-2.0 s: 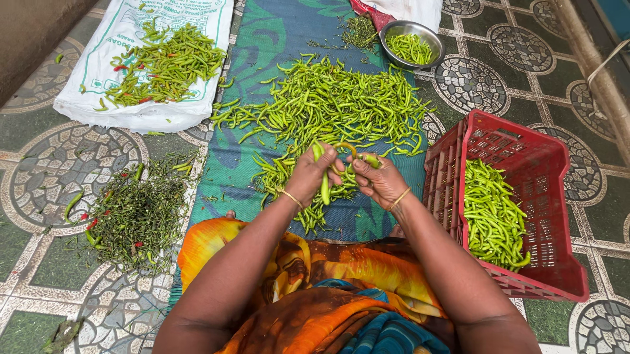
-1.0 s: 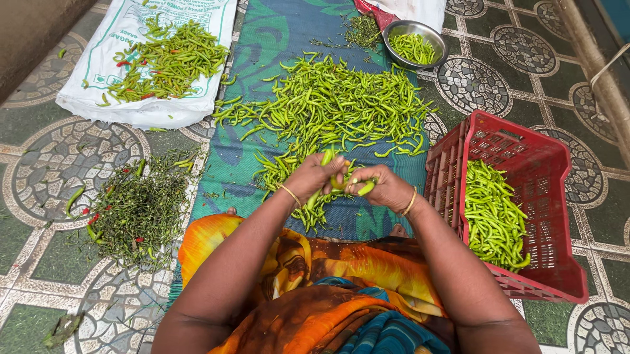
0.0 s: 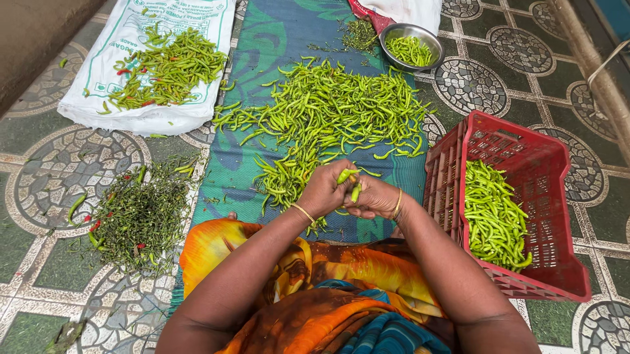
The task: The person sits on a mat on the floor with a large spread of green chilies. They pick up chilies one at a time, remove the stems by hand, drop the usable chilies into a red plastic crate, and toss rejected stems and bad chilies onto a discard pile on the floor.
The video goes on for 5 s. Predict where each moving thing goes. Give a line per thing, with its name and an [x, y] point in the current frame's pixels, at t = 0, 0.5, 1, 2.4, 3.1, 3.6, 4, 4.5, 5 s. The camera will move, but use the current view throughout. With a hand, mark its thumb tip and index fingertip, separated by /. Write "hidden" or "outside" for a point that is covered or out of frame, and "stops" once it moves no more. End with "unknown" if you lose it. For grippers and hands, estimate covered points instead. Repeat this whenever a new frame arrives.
bunch of green chilies: [348, 182] [336, 176] [348, 189] [353, 184] [359, 179] [355, 174] stops
left hand: [355, 178]/[353, 175] [339, 164]/[343, 154] [357, 198]/[344, 190] [340, 179]/[343, 168] [357, 196]/[355, 191] [351, 179]/[350, 184] [349, 178]/[347, 183] [351, 182]/[351, 179] [351, 185]/[352, 181]
right hand: [344, 202]/[346, 200] [350, 208]/[337, 203] [346, 208]/[345, 204] [377, 192]/[369, 189] [368, 172]/[361, 175] [370, 159]/[363, 166] [364, 161]/[362, 158] [372, 157]/[370, 163] [374, 156]/[371, 163]

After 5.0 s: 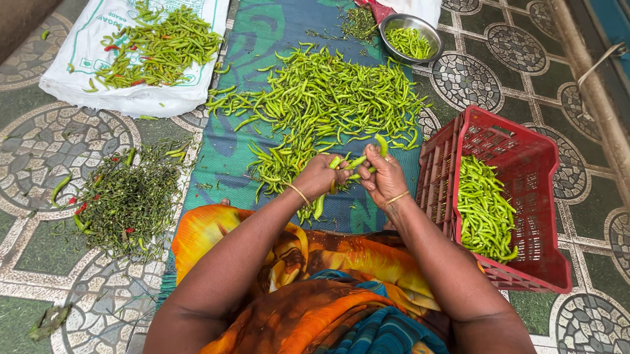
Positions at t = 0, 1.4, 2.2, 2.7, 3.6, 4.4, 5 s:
bunch of green chilies: [354, 162] [339, 153] [341, 157] [340, 161] [335, 173] [337, 184] [377, 185]
left hand: [347, 175]/[348, 171] [333, 155]/[332, 152] [348, 167]/[345, 165] [341, 160]/[338, 158] [342, 154]/[343, 154] [340, 160]/[346, 156] [335, 157]/[347, 157]
right hand: [372, 146]/[368, 154] [373, 150]/[366, 147] [359, 174]/[350, 186] [347, 178]/[343, 161] [347, 175]/[343, 164] [334, 182]/[331, 178] [377, 182]/[371, 186]

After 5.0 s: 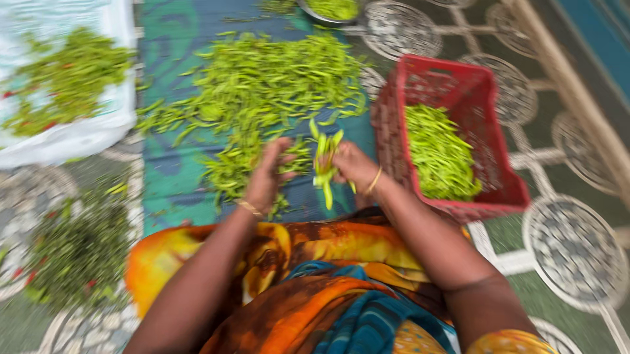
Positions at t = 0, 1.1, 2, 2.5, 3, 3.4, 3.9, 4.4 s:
bunch of green chilies: hidden hidden hidden hidden hidden [262, 160] [268, 116] [290, 132]
left hand: [271, 146]/[287, 142] [253, 135]/[257, 130] [151, 186]/[169, 182] [124, 239]/[145, 233] [109, 230]/[127, 224] [127, 193]/[141, 191] [194, 150]/[201, 150] [273, 140]/[270, 122]
right hand: [323, 159]/[320, 164] [408, 119]/[413, 106] [270, 214]/[262, 200] [263, 228]/[262, 199] [268, 194]/[254, 183] [273, 171]/[257, 167] [272, 131]/[259, 111] [299, 156]/[278, 108]

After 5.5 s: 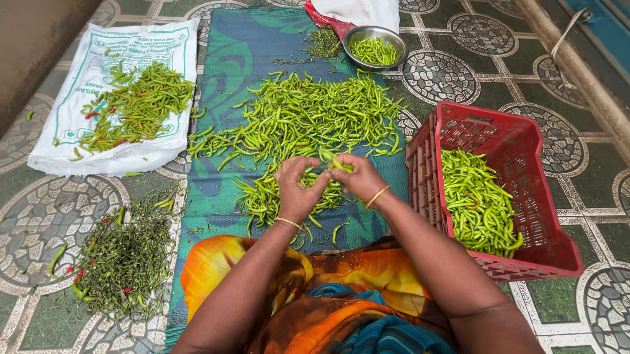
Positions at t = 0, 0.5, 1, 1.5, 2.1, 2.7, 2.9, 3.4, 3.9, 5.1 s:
bunch of green chilies: [336, 163] [329, 168] [340, 174] [341, 179] [346, 181] [344, 180] [346, 177] [338, 174] [339, 173] [329, 168]
left hand: [329, 176]/[318, 168] [319, 165]/[318, 171] [301, 158]/[305, 167] [321, 166]/[320, 172] [318, 160]/[318, 166] [290, 154]/[286, 161] [307, 176]/[310, 159] [317, 162]/[314, 164] [311, 154]/[313, 163] [306, 157]/[300, 166]
right hand: [330, 172]/[329, 171] [325, 180]/[323, 169] [334, 167]/[328, 168] [337, 171]/[329, 168] [347, 177]/[339, 176] [347, 169]/[336, 168] [351, 166]/[339, 165] [344, 165]/[334, 162] [342, 165]/[333, 162] [338, 164]/[329, 159]

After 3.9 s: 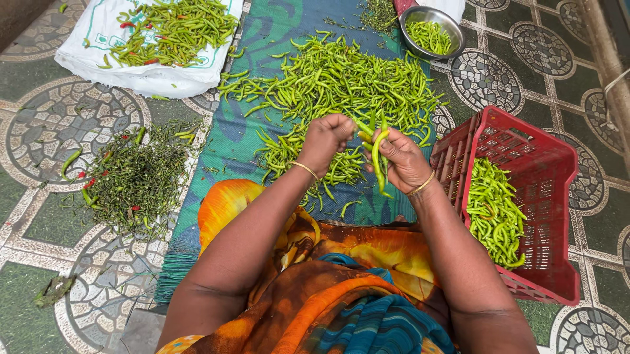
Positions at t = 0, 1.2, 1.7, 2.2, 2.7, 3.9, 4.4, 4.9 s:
bunch of green chilies: [377, 149] [367, 142] [370, 139] [372, 141] [373, 142] [350, 147] [351, 143] [328, 130]
left hand: [353, 123]/[353, 133] [347, 125]/[338, 132] [345, 124]/[342, 130] [354, 128]/[348, 134] [351, 132]/[347, 135] [338, 126]/[342, 124] [348, 126]/[341, 125] [306, 105]/[303, 106]
right hand: [384, 142]/[374, 137] [378, 140]/[370, 133] [377, 136]/[371, 128] [381, 136]/[373, 133] [379, 139]/[373, 137] [359, 150]/[355, 143] [348, 160]/[364, 123] [353, 159]/[351, 140]

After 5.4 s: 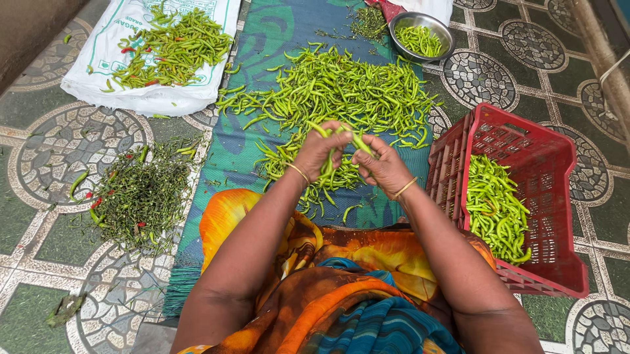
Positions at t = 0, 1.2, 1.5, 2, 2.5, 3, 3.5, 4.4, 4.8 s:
bunch of green chilies: [339, 144] [336, 140] [334, 144] [327, 145] [331, 146] [340, 147] [335, 147] [323, 139] [348, 153]
left hand: [348, 135]/[347, 132] [338, 124]/[329, 130] [335, 125]/[329, 126] [329, 125]/[331, 123] [336, 125]/[337, 128] [357, 155]/[353, 147] [345, 138]/[330, 138] [326, 120]/[324, 124] [362, 156]/[362, 153]
right hand: [358, 152]/[355, 139] [348, 153]/[355, 159] [352, 157]/[356, 162] [389, 133]/[384, 135] [377, 144]/[369, 143] [358, 167]/[360, 131] [356, 167]/[350, 170] [357, 160]/[349, 155] [352, 172]/[357, 133]

